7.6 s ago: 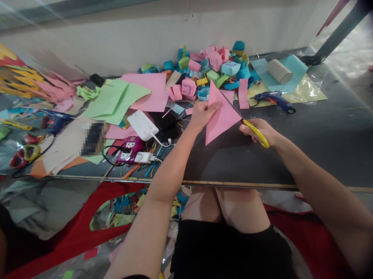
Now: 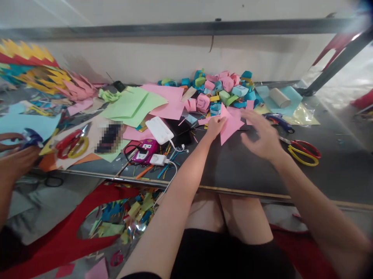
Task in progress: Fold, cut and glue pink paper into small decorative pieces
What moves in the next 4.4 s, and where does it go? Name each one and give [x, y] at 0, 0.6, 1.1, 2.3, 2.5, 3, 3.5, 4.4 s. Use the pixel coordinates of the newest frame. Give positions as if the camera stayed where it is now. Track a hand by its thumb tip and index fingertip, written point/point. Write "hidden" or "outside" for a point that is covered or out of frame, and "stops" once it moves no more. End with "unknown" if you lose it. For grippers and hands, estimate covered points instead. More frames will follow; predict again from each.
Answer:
pink paper triangle: [229, 125] [230, 131] [233, 128] [245, 128] [244, 129] [249, 133] stops
left hand: [226, 117]/[219, 125] [230, 119]/[221, 127] [232, 126]/[226, 132] [241, 125]/[234, 127] [240, 125]/[233, 123] [244, 131]/[240, 129] [248, 134]/[241, 138] [242, 138]/[238, 142]
right hand: [241, 133]/[236, 118] [231, 138]/[224, 136] [235, 130]/[233, 132] [248, 120]/[249, 119] [249, 120]/[249, 120] [254, 119]/[251, 119] [250, 119]/[249, 122] [247, 122]/[247, 124]

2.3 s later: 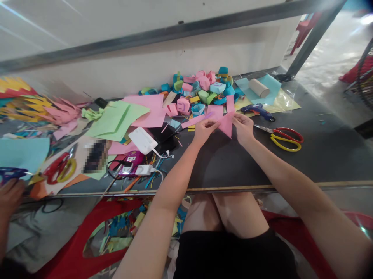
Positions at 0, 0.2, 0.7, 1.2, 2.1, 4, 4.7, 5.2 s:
pink paper triangle: [226, 124] [225, 125] [230, 129] [231, 130] [230, 131] [220, 119] stops
left hand: [221, 122]/[216, 124] [220, 122]/[215, 121] [224, 127]/[222, 126] [228, 130]/[224, 134] [225, 134]/[222, 138] [218, 124]/[217, 131] [213, 120]/[214, 127] [213, 120]/[213, 128]
right hand: [227, 116]/[230, 115] [227, 116]/[229, 115] [231, 114]/[230, 114] [228, 115]/[229, 118] [226, 118]/[227, 120] [220, 127]/[223, 128] [220, 124]/[224, 126] [220, 128]/[226, 133]

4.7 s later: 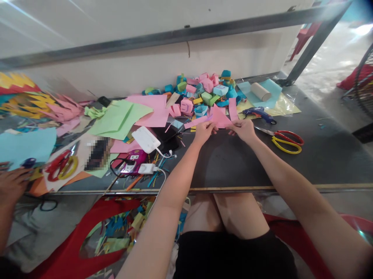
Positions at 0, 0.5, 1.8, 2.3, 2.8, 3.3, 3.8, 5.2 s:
pink paper triangle: [220, 119] [221, 121] [220, 120] [212, 114] [217, 120] [220, 136] [218, 130] [218, 126]
left hand: [216, 121]/[216, 129] [215, 121]/[215, 129] [220, 123]/[217, 131] [214, 117]/[213, 123] [219, 124]/[217, 126] [224, 130]/[221, 131] [218, 120]/[216, 122] [214, 117]/[214, 124]
right hand: [223, 125]/[227, 127] [222, 130]/[228, 135] [219, 131]/[222, 135] [221, 131]/[223, 130] [226, 124]/[224, 125] [231, 125]/[224, 124] [217, 134]/[222, 137] [217, 140]/[222, 142]

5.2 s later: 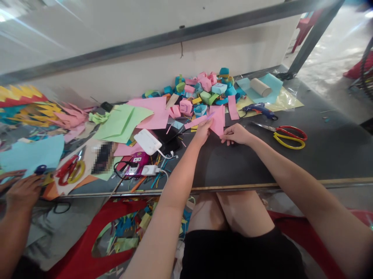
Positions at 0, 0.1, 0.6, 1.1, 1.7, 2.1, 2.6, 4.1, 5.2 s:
pink paper triangle: [217, 125] [218, 125] [217, 129] [216, 130] [216, 132] [215, 134] stops
right hand: [217, 139]/[222, 140] [217, 139]/[223, 141] [219, 144]/[224, 145] [219, 144]/[225, 144] [221, 147]/[226, 147] stops

